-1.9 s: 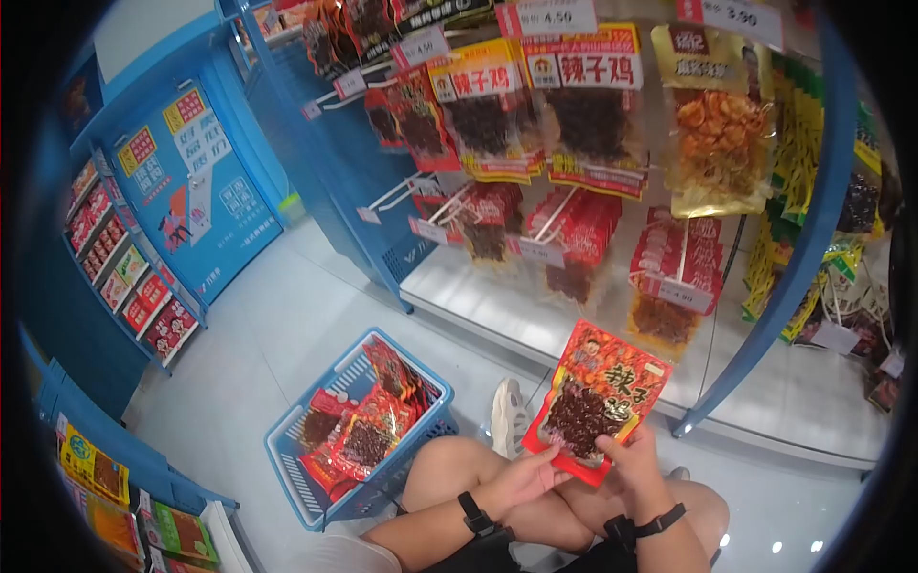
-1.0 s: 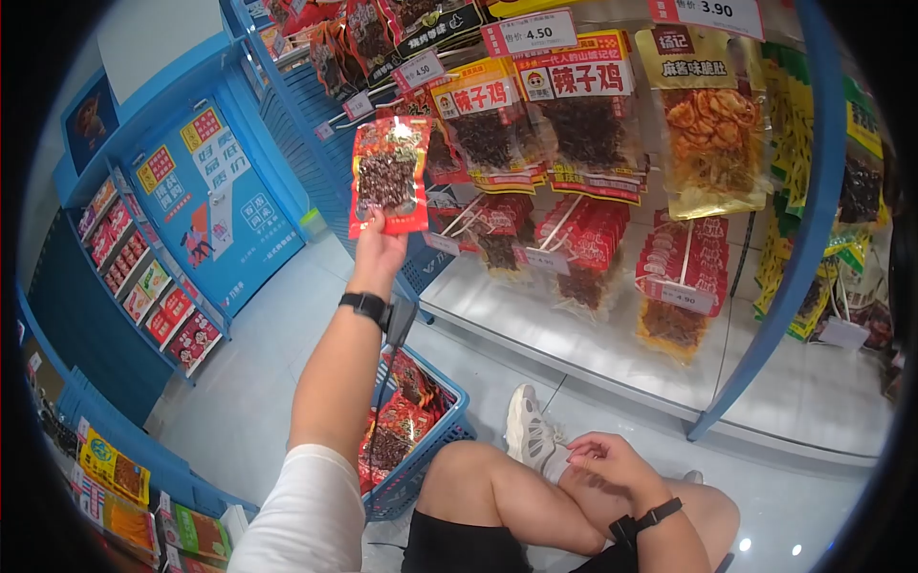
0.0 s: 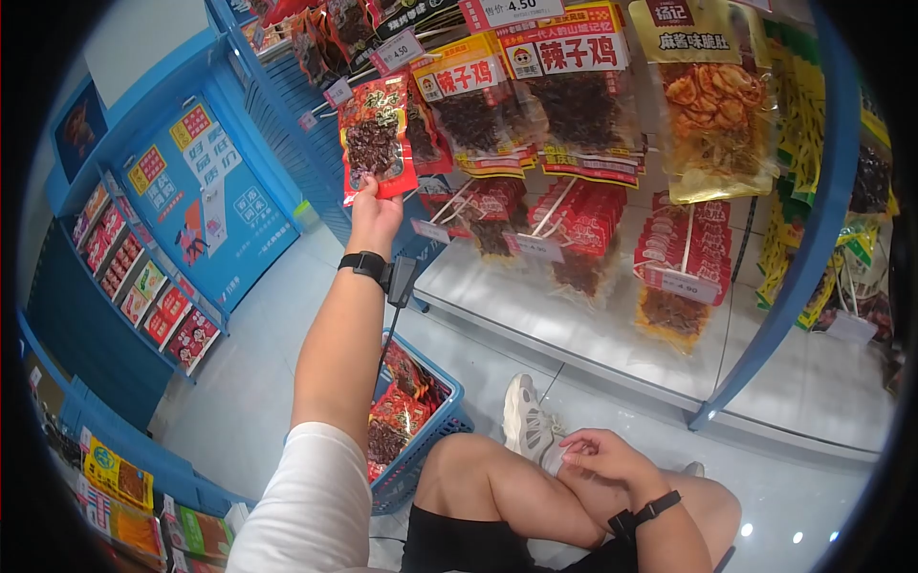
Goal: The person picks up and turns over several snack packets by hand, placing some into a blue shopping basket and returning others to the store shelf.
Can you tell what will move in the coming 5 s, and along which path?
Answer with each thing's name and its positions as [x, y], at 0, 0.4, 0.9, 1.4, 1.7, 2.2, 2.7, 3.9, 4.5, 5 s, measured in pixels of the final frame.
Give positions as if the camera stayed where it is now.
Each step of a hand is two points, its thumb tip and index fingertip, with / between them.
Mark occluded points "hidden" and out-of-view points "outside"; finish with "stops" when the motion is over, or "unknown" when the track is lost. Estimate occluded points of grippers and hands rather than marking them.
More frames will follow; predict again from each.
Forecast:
red spicy chicken snack packet: [376, 139] [371, 140] [385, 135] [412, 147] hidden hidden hidden hidden hidden hidden
red spicy chicken snack packet: hidden hidden hidden hidden hidden hidden hidden [579, 424] [573, 402] [525, 360]
red spicy chicken snack packet: [390, 430] [390, 430] [390, 430] [390, 430] [390, 430] [392, 432] [397, 430] [585, 423] [595, 409] [673, 382]
left hand: [366, 173]/[368, 166] [363, 176]/[364, 169] [375, 171]/[378, 164] [393, 208]/[399, 210] [356, 330]/[361, 325] [383, 431]/[368, 414] [394, 442]/[385, 426] [568, 435]/[570, 408] [553, 399]/[566, 391] [496, 373]/[513, 361]

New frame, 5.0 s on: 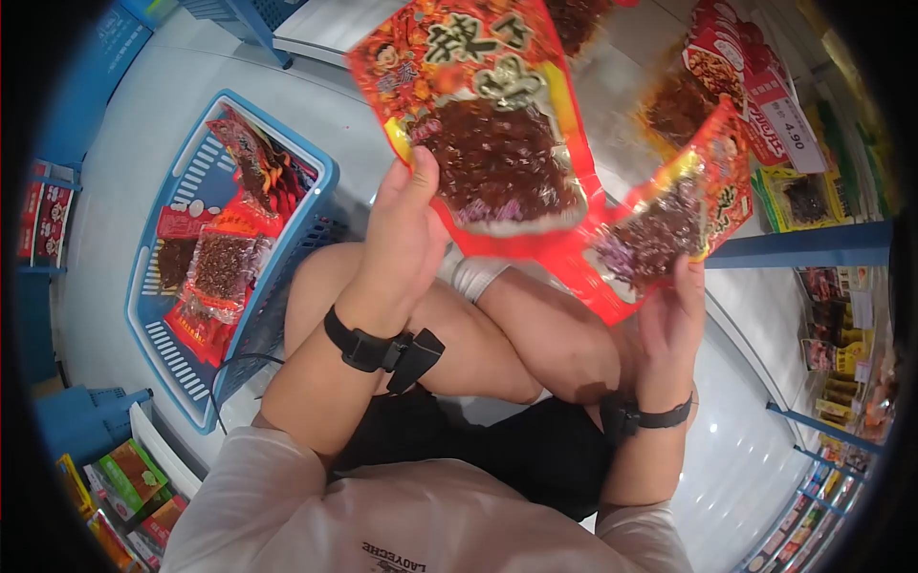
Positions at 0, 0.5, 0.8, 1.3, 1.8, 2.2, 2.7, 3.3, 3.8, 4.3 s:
red spicy chicken snack packet: [480, 122] [349, 226] [354, 228] [370, 227] [403, 237] [407, 236] [415, 239] stops
red spicy chicken snack packet: [671, 222] [637, 257] [640, 260] [707, 323] [722, 325] stops
left hand: [420, 141]/[451, 122] [449, 218]/[442, 259] [451, 224]/[445, 270] [459, 234]/[454, 271] [454, 246]/[460, 282] [466, 245]/[461, 279] [479, 255]/[466, 280] [491, 250]/[475, 275] [485, 247]/[472, 278] [488, 241]/[479, 271]
right hand: [683, 256]/[682, 223] [665, 267]/[649, 232] [671, 259]/[652, 254] [690, 288]/[663, 292] [679, 296]/[671, 321] [693, 296]/[667, 318] [705, 297]/[668, 319] [673, 298]/[663, 317] [661, 300]/[658, 316] [657, 297]/[657, 316]

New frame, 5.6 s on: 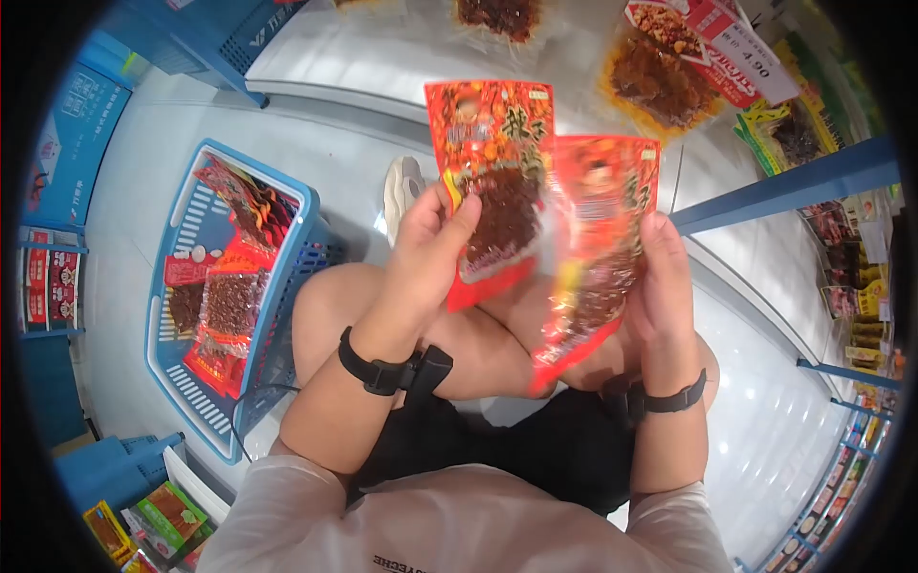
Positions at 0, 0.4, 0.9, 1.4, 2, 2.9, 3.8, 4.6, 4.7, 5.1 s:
red spicy chicken snack packet: [492, 189] [544, 227] outside hidden hidden hidden hidden hidden hidden hidden
red spicy chicken snack packet: [600, 251] [590, 225] [558, 231] [516, 253] [507, 248] [506, 247] [548, 229] outside outside hidden
left hand: [479, 194]/[495, 178] [541, 256]/[528, 196] [325, 60]/[318, 26] unknown
right hand: [656, 217]/[630, 213] [616, 207]/[601, 194] [588, 259]/[594, 205] [544, 259]/[539, 219] [532, 251]/[525, 214] [531, 250]/[524, 217] [584, 245]/[579, 197] [575, 252]/[550, 242] [569, 251]/[545, 241] [556, 240]/[532, 238]

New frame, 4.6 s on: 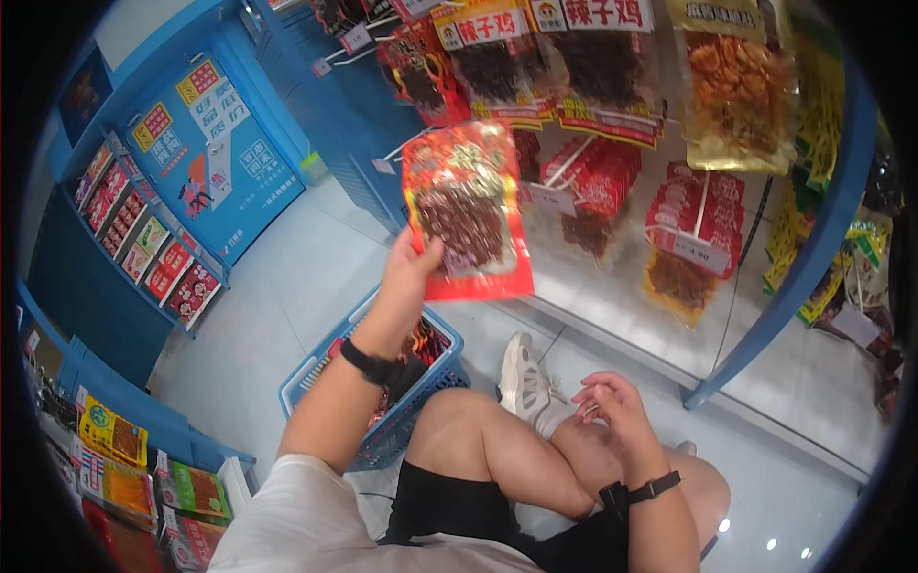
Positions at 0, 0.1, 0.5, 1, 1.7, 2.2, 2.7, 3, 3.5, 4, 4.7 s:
red spicy chicken snack packet: [465, 212] [444, 171] [410, 87] [409, 77] [412, 84] stops
red spicy chicken snack packet: [404, 324] [404, 324] [404, 324] [404, 324] [404, 324] [404, 324] [404, 324] [404, 324] [403, 312] [392, 317] [358, 324]
left hand: [440, 237]/[441, 216] [419, 192]/[421, 177] [397, 104]/[397, 96] [395, 90]/[396, 86] [389, 131]/[378, 143] [368, 315]/[368, 306] [376, 412]/[352, 365] [387, 375]/[368, 346] [424, 307]/[392, 288] [389, 326]/[385, 324] [360, 324]/[358, 327]
right hand: [594, 388]/[585, 384] [592, 388]/[583, 384] [589, 384]/[578, 384] [583, 387]/[572, 387] [581, 387]/[570, 387] [575, 392]/[567, 391] [581, 401]/[574, 401] [576, 405]/[571, 404] [578, 408]/[570, 406] [575, 414]/[566, 410] [573, 416]/[567, 413]

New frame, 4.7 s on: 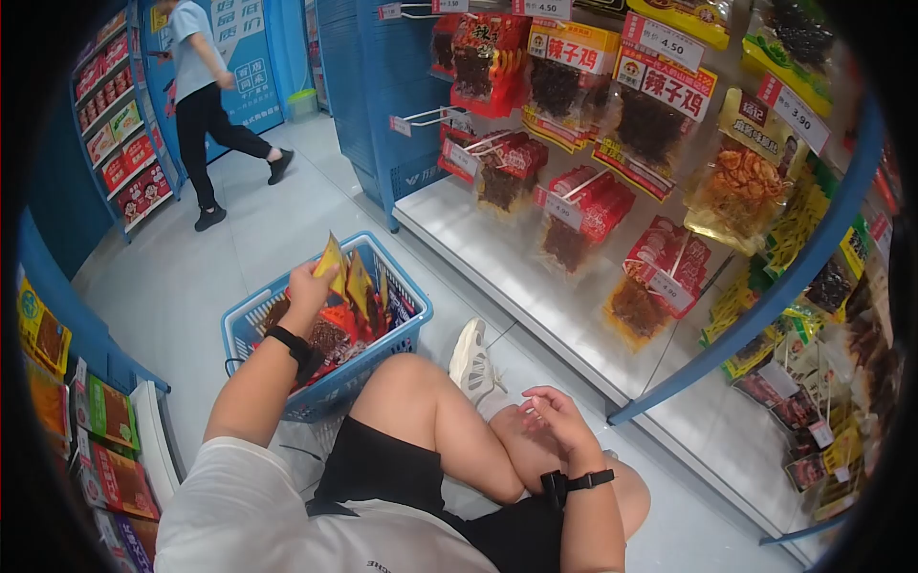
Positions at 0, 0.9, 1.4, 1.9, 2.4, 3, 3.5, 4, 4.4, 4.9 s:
red spicy chicken snack packet: [330, 268] [572, 342] [555, 363] [550, 372] [550, 372] [547, 374] [549, 376] [561, 388] [633, 417] [632, 417]
left hand: [338, 268]/[334, 271] [582, 354]/[588, 352] [537, 354]/[542, 345] [530, 365]/[531, 361] [531, 368]/[534, 362] [532, 364]/[539, 359] [534, 373]/[543, 359] [531, 367]/[545, 370] stops
right hand: [534, 400]/[525, 397] [550, 394]/[570, 362] [552, 388]/[550, 372] [561, 380]/[561, 368] [563, 382]/[562, 370] [563, 382]/[562, 369] [558, 384]/[560, 369] [585, 373]/[578, 363] [606, 386]/[597, 402] [605, 389]/[595, 408]

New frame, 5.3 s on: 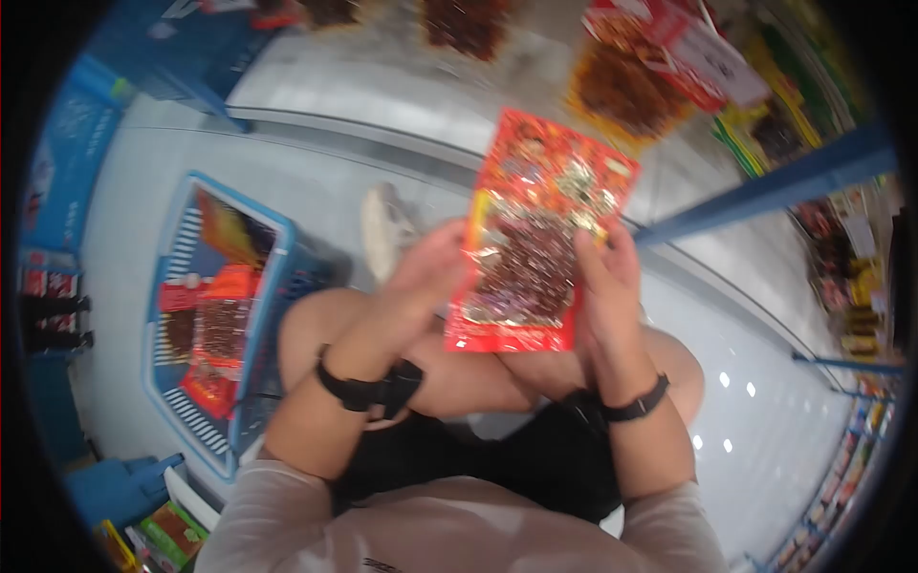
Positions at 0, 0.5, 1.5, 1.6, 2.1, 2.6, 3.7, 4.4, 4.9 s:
red spicy chicken snack packet: [536, 236] [537, 178] hidden hidden hidden hidden hidden hidden hidden
left hand: [474, 263]/[490, 223] [452, 220]/[457, 194] unknown
right hand: [584, 232]/[590, 210] [588, 239]/[589, 214] [517, 258]/[506, 269] [513, 262]/[504, 273] [508, 266]/[499, 277] [507, 268]/[497, 280] [503, 267]/[493, 274] [503, 283]/[497, 288] [505, 279]/[500, 287]

